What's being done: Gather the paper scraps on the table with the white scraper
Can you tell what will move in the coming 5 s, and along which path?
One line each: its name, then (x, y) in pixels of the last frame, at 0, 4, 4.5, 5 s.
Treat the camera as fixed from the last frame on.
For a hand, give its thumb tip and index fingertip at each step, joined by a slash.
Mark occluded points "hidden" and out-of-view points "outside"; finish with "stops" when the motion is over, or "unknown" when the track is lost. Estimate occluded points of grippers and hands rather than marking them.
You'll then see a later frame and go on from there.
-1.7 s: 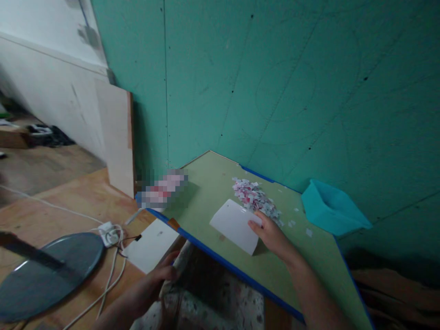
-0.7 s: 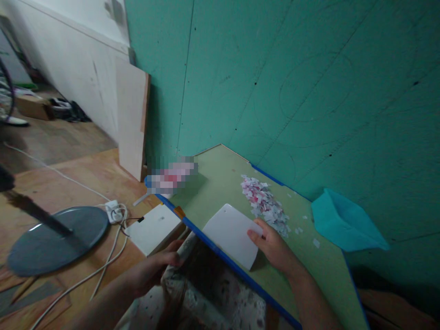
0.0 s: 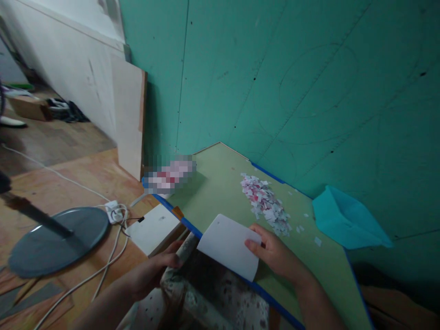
white scraper card: (230, 247) (280, 209) (280, 210) (289, 211)
pile of white and pink paper scraps: (265, 203) (258, 193) (258, 194) (262, 197)
patterned fabric bin: (216, 291) (216, 327) (214, 329) hidden
left hand: (180, 261)/(191, 239) (179, 288)/(185, 250) (172, 286)/(184, 259) unknown
right hand: (246, 243)/(245, 241) (293, 211)/(288, 206) (293, 213)/(290, 211) (302, 213)/(301, 215)

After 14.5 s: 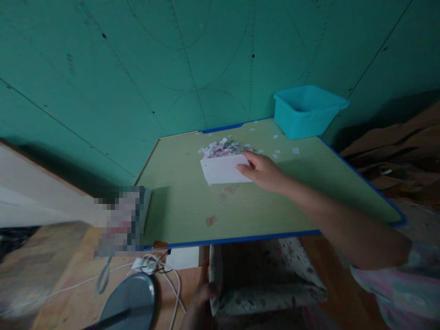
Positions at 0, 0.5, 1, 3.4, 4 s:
white scraper card: (225, 170) (243, 154) (246, 155) (233, 159) (231, 166)
pile of white and pink paper scraps: (227, 149) (221, 159) (221, 159) (218, 152) (224, 150)
right hand: (239, 166)/(238, 166) (257, 149)/(260, 151) (260, 149)/(263, 150) (245, 158)/(243, 156) (244, 163)/(241, 160)

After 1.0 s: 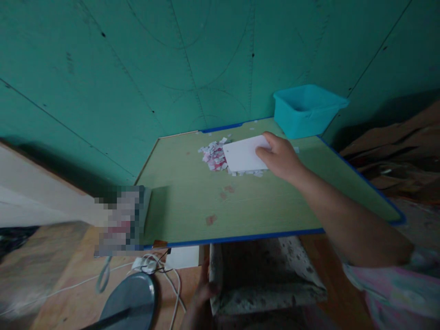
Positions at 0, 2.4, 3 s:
white scraper card: (246, 154) (233, 158) (231, 165)
pile of white and pink paper scraps: (222, 158) (219, 151) (224, 148)
right hand: (260, 148)/(263, 149) (245, 157)/(244, 155) (244, 162)/(241, 159)

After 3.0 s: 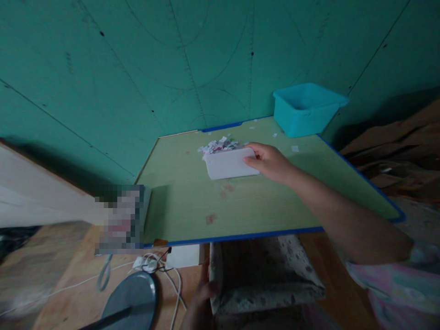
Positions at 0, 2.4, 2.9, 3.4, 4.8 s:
white scraper card: (231, 164) (230, 187) (234, 170) (230, 177) (222, 210)
patterned fabric bin: (263, 274) hidden hidden hidden (240, 275)
small clump of tiny pink bits: (224, 193) (224, 193) (224, 193) (224, 193) (222, 230)
right hand: (244, 160)/(241, 158) (240, 181)/(236, 178) (244, 166)/(240, 160) (241, 171)/(237, 167) (233, 200)/(231, 198)

